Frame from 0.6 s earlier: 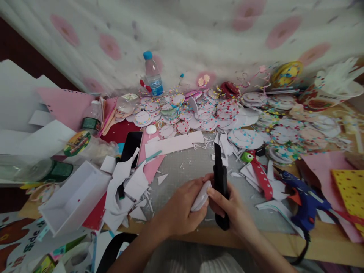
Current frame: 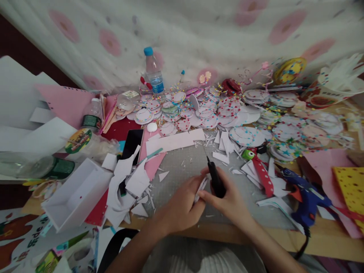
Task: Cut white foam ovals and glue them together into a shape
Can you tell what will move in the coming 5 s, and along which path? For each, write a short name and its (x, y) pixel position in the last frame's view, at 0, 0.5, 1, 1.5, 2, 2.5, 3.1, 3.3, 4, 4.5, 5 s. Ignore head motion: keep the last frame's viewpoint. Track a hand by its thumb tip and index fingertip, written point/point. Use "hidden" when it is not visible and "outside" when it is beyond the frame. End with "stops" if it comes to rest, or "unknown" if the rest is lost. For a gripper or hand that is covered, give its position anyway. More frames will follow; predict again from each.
stack of white foam ovals: (200, 190) (200, 192) (198, 189) (189, 186) (177, 194) (188, 190) (180, 196) (188, 204) (194, 200) (194, 189) (188, 192)
black utility knife: (216, 179) (214, 182) (217, 180) (208, 202) (230, 181) (205, 202) (230, 181) (221, 189) (221, 186) (215, 185) (204, 188)
left hand: (203, 195)/(213, 174) (202, 196)/(210, 178) (202, 197)/(208, 175) (192, 200)/(197, 172) (184, 204)/(190, 177) (194, 198)/(199, 179) (183, 195)/(187, 187) (191, 200)/(192, 194) (191, 189)/(197, 200) (193, 199)/(198, 181) (196, 207)/(194, 176)
right hand: (198, 190)/(202, 174) (200, 189)/(199, 175) (210, 186)/(208, 171) (202, 211)/(211, 208) (223, 188)/(229, 190) (200, 211)/(213, 210) (226, 185)/(232, 193) (210, 190)/(210, 195) (203, 187)/(208, 191) (203, 187)/(201, 174) (192, 199)/(195, 176)

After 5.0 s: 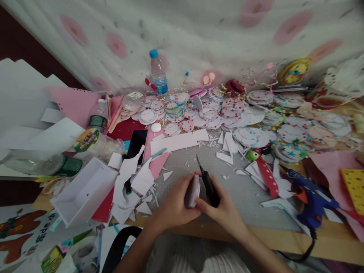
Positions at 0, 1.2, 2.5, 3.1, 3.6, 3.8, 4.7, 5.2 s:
stack of white foam ovals: (193, 191) (185, 184) (191, 204) (196, 192) (194, 192) (196, 191) (195, 192) (191, 199)
black utility knife: (209, 187) (213, 184) (218, 192) (214, 209) (217, 211) (216, 209) (215, 209) (229, 179)
left hand: (200, 206)/(199, 175) (187, 194)/(192, 171) (195, 229)/(205, 200) (203, 211)/(205, 192) (198, 211)/(201, 188) (202, 209)/(203, 185) (198, 209)/(201, 185) (188, 223)/(203, 191)
right hand: (197, 197)/(199, 175) (208, 188)/(205, 185) (216, 197)/(221, 197) (208, 218)/(210, 211) (214, 216)/(216, 210) (210, 219)/(213, 211) (210, 218)/(214, 210) (226, 186)/(231, 189)

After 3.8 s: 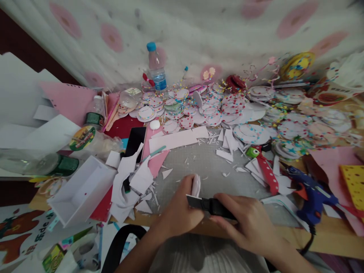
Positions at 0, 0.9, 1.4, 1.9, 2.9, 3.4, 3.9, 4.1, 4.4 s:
stack of white foam ovals: (196, 190) (195, 190) (191, 197) (200, 191) (192, 192) (196, 194) (194, 194) (193, 193) (183, 191)
black utility knife: (216, 207) (216, 207) (230, 176) (228, 191) (223, 198) (220, 208) (222, 202) (221, 199) (234, 180)
left hand: (202, 207)/(203, 183) (198, 207)/(201, 183) (188, 222)/(203, 189) (203, 203)/(199, 165) (196, 217)/(195, 176) (198, 220)/(197, 176) (196, 217)/(196, 177) (193, 218)/(195, 178) (189, 218)/(190, 179)
right hand: (211, 217)/(213, 209) (211, 216)/(214, 208) (227, 184)/(231, 187) (208, 187)/(205, 185) (214, 203)/(215, 204) (213, 217)/(225, 215) (213, 210)/(223, 208) (213, 206)/(222, 203) (226, 180)/(233, 191)

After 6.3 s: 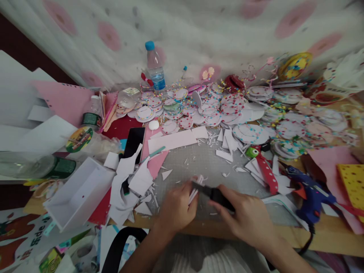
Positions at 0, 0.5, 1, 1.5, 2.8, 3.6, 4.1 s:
stack of white foam ovals: (195, 191) (192, 192) (188, 195) (191, 193) (196, 202) (198, 198) (190, 193)
black utility knife: (217, 197) (212, 204) (235, 184) (212, 201) (225, 193) (216, 191) (227, 188)
left hand: (194, 194)/(199, 180) (191, 195)/(196, 180) (191, 195)/(193, 181) (189, 197)/(196, 181) (186, 194)/(198, 187) (196, 219)/(199, 178) (191, 192)/(200, 179)
right hand: (214, 197)/(222, 197) (207, 210)/(217, 215) (225, 188)/(233, 190) (204, 208)/(214, 212) (207, 191)/(207, 191) (204, 191)/(198, 183) (212, 183)/(206, 176)

